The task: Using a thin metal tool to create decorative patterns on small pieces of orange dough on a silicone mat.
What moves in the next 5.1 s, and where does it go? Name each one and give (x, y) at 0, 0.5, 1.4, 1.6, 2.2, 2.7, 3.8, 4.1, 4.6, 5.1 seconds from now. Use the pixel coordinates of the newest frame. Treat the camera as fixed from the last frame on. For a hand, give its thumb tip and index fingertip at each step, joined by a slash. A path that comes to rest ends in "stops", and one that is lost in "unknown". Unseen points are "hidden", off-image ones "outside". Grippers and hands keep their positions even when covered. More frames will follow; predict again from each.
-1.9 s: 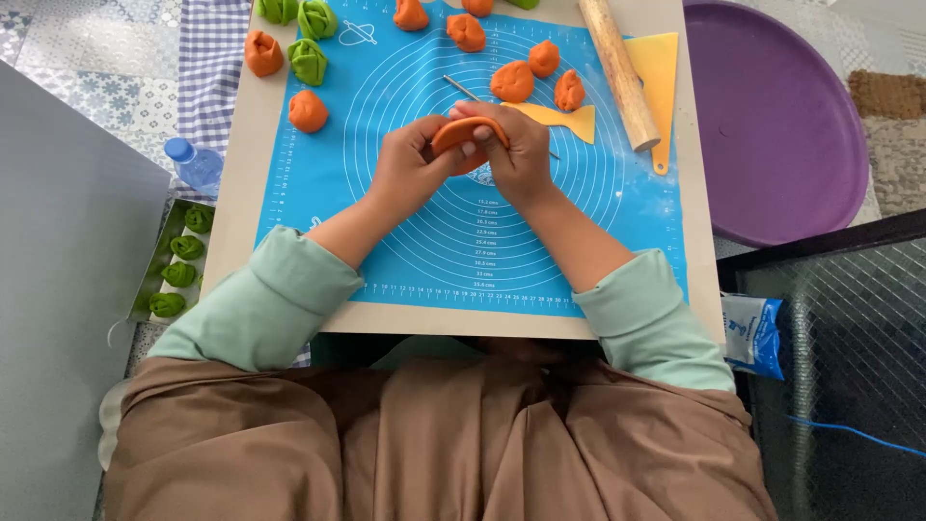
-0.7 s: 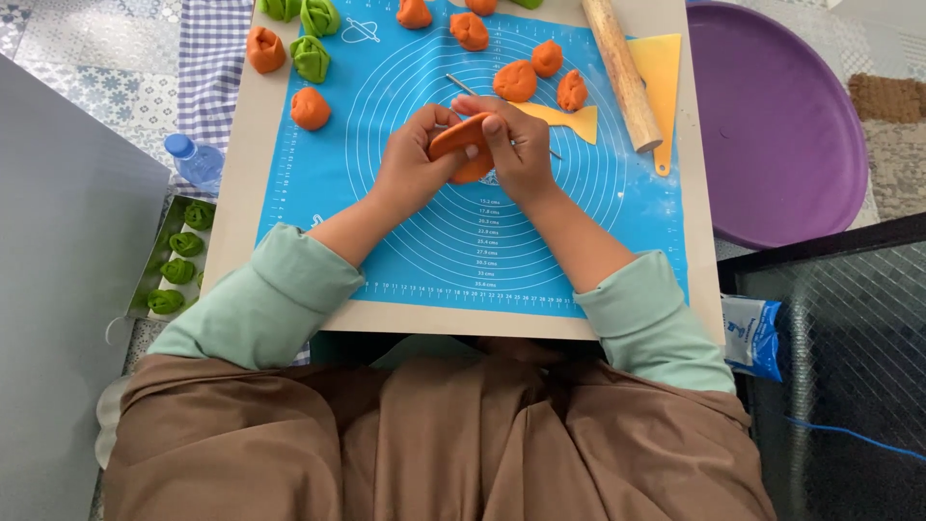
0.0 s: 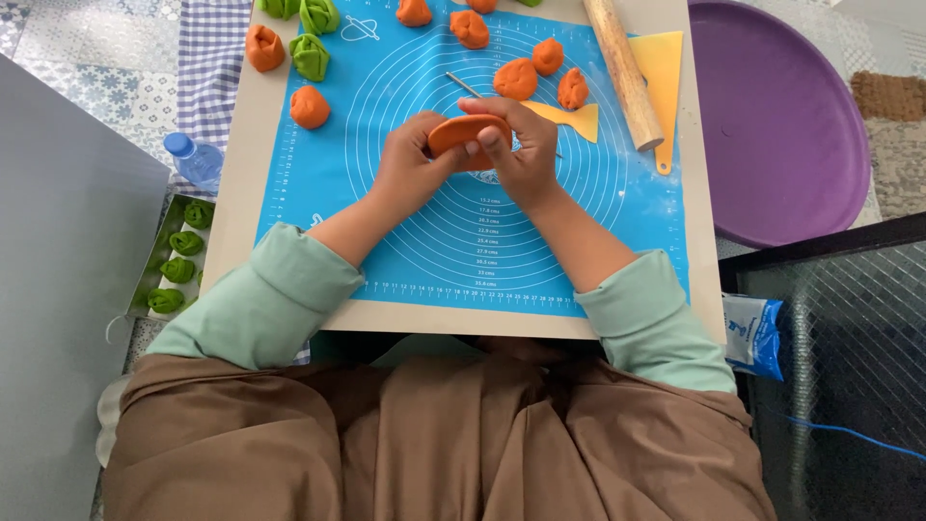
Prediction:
left hand: (466, 143)/(466, 134) (462, 125)/(460, 119) (468, 134)/(453, 142) (455, 119)/(451, 113) (473, 136)/(463, 117) (468, 132)/(465, 137) (462, 123)/(462, 131) (463, 124)/(464, 131) (468, 136)/(469, 127) (466, 132)/(460, 142)

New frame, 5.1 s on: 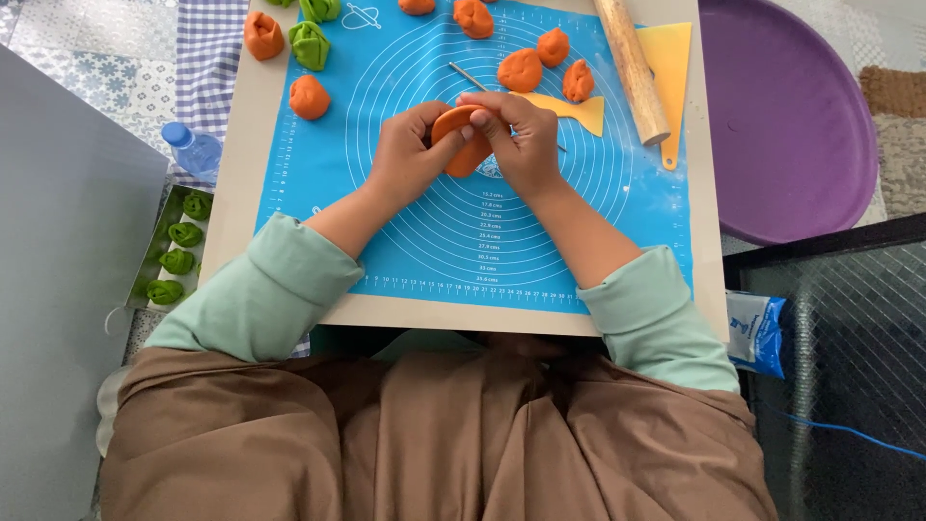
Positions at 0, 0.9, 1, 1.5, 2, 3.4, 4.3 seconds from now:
flat orange dough disc: (462, 140) (473, 123) (468, 126) (467, 136) (468, 122) (473, 132) (465, 126)
left hand: (469, 125)/(463, 136) (473, 132)/(482, 126) (468, 125)/(477, 119) (473, 134)/(472, 136) (470, 128)/(464, 120) (480, 149)/(459, 102) (471, 122)/(453, 131)
right hand: (474, 110)/(463, 97) (486, 101)/(467, 95) (479, 112)/(466, 90) (476, 113)/(459, 105) (485, 105)/(468, 92) (487, 107)/(470, 88) (472, 118)/(481, 113)

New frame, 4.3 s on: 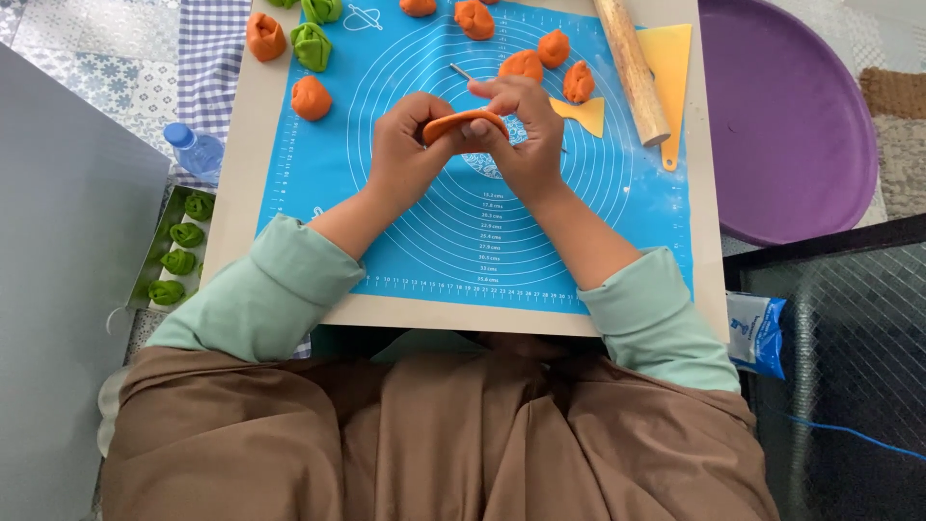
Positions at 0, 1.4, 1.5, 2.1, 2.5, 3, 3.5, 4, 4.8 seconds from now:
flat orange dough disc: (466, 127) (477, 126) (472, 127) (466, 127) (465, 152) (471, 133) (463, 140) (465, 137) (461, 132)
left hand: (472, 124)/(454, 133) (471, 128)/(462, 139) (467, 124)/(459, 134) (461, 115)/(466, 119) (472, 123)/(471, 128) (471, 129)/(465, 118) (470, 124)/(470, 114) (467, 142)/(463, 129) (461, 116)/(466, 104)
right hand: (473, 119)/(482, 115) (481, 107)/(479, 87) (482, 106)/(481, 95) (480, 108)/(463, 101) (471, 118)/(460, 78) (496, 99)/(469, 98) (478, 112)/(457, 105) (479, 109)/(463, 106) (480, 104)/(474, 109)

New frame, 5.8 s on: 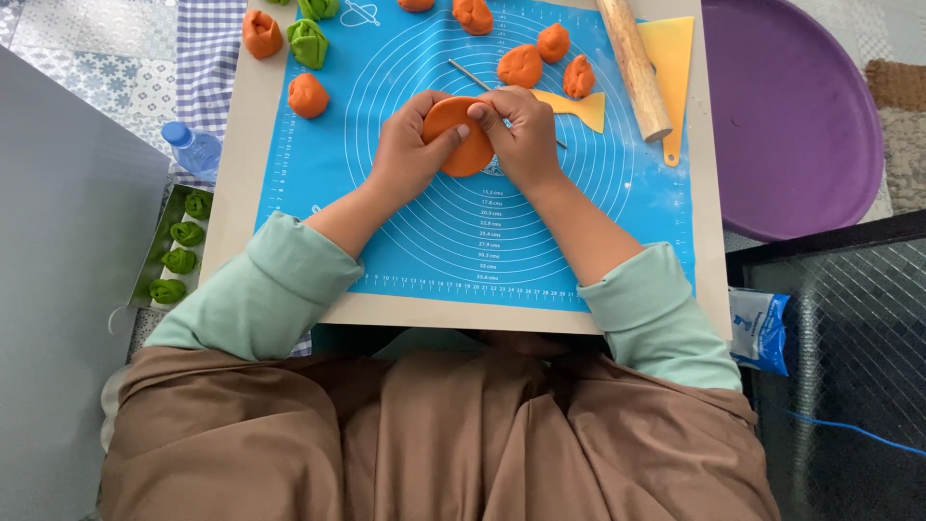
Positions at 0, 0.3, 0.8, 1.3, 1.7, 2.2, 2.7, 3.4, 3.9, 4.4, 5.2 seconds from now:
flat orange dough disc: (459, 136) (467, 145) (473, 134) (471, 131) (466, 119) (465, 135) stops
left hand: (465, 125)/(465, 108) (473, 132)/(469, 107) (473, 131)/(465, 132) (471, 136)/(472, 138) (464, 118)/(462, 116) (464, 121)/(464, 122) (472, 131)/(464, 126) (470, 125)/(470, 126) (465, 114)/(466, 114) (474, 127)/(467, 109) (474, 136)/(454, 105)
right hand: (471, 104)/(465, 106) (464, 117)/(457, 86) (474, 115)/(471, 79) (483, 111)/(473, 103) (476, 110)/(482, 72) (465, 115)/(465, 83) (478, 108)/(475, 79) (472, 113)/(460, 82) (474, 116)/(470, 65) (484, 119)/(452, 98) (479, 102)/(464, 100)

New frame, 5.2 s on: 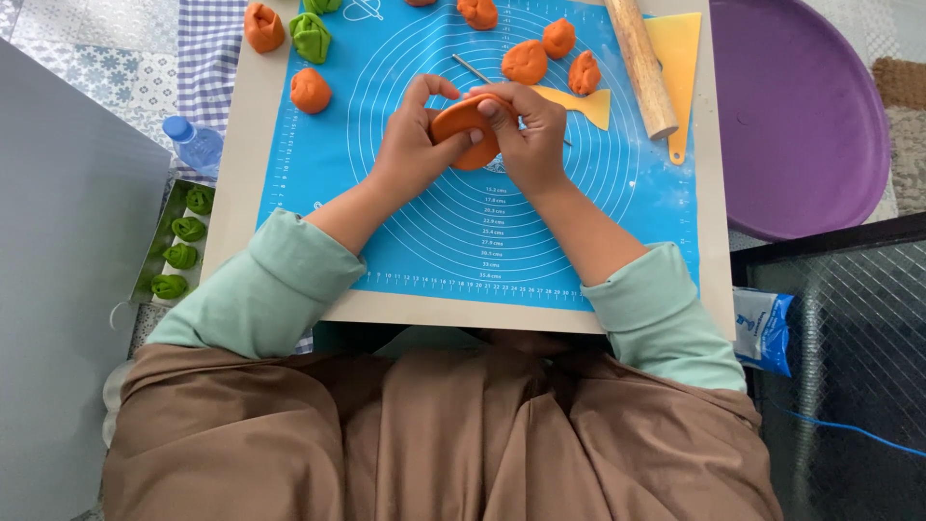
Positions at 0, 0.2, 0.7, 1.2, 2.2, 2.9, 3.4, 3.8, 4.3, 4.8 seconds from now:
flat orange dough disc: (470, 130) (468, 129) (462, 120) (468, 131) (471, 142) (480, 143) (474, 145) (477, 155) (466, 143) (467, 135)
left hand: (479, 133)/(458, 101) (479, 125)/(462, 100) (469, 117)/(467, 110) (472, 126)/(470, 118) (493, 152)/(485, 145) (486, 155)/(479, 164) (496, 163)/(485, 167) (480, 154)/(465, 170) (474, 132)/(469, 145) (485, 141)/(458, 149)
right hand: (484, 98)/(469, 96) (479, 107)/(476, 88) (490, 99)/(483, 88) (483, 102)/(471, 95) (477, 140)/(477, 88) (483, 141)/(478, 91) (489, 127)/(502, 141) (472, 124)/(497, 134) (468, 119)/(466, 112) (466, 118)/(464, 103)

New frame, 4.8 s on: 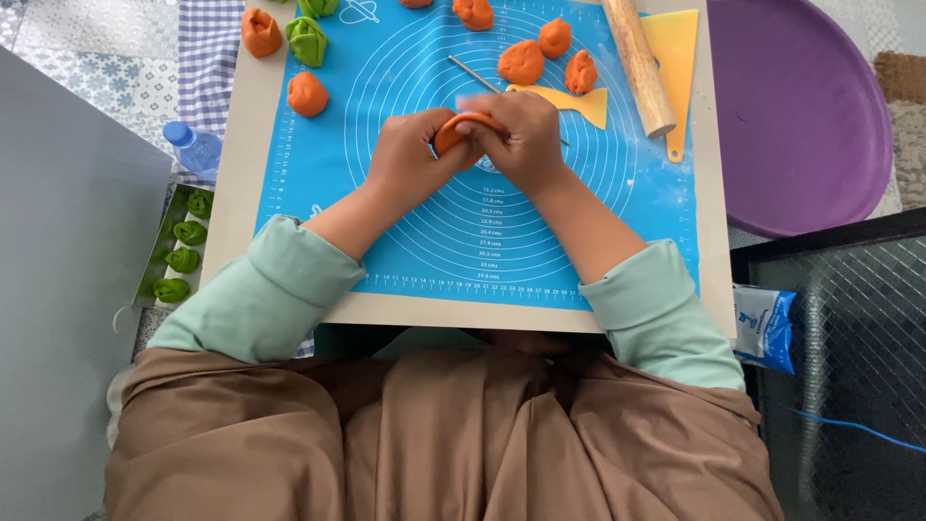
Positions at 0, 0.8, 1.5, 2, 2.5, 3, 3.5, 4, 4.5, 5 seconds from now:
left hand: (481, 141)/(455, 150) (465, 118)/(459, 97) (469, 123)/(451, 107) (471, 126)/(473, 126) (467, 126)/(464, 142) (470, 126)/(472, 132) (472, 126)/(468, 138) (474, 130)/(476, 111) (469, 123)/(453, 110) (457, 116)/(458, 111)
right hand: (461, 119)/(459, 103) (461, 127)/(473, 60) (461, 120)/(453, 88) (478, 103)/(478, 70) (459, 119)/(467, 60) (493, 112)/(503, 39) (477, 111)/(471, 86) (489, 95)/(474, 87) (473, 104)/(456, 95) (461, 113)/(477, 82)

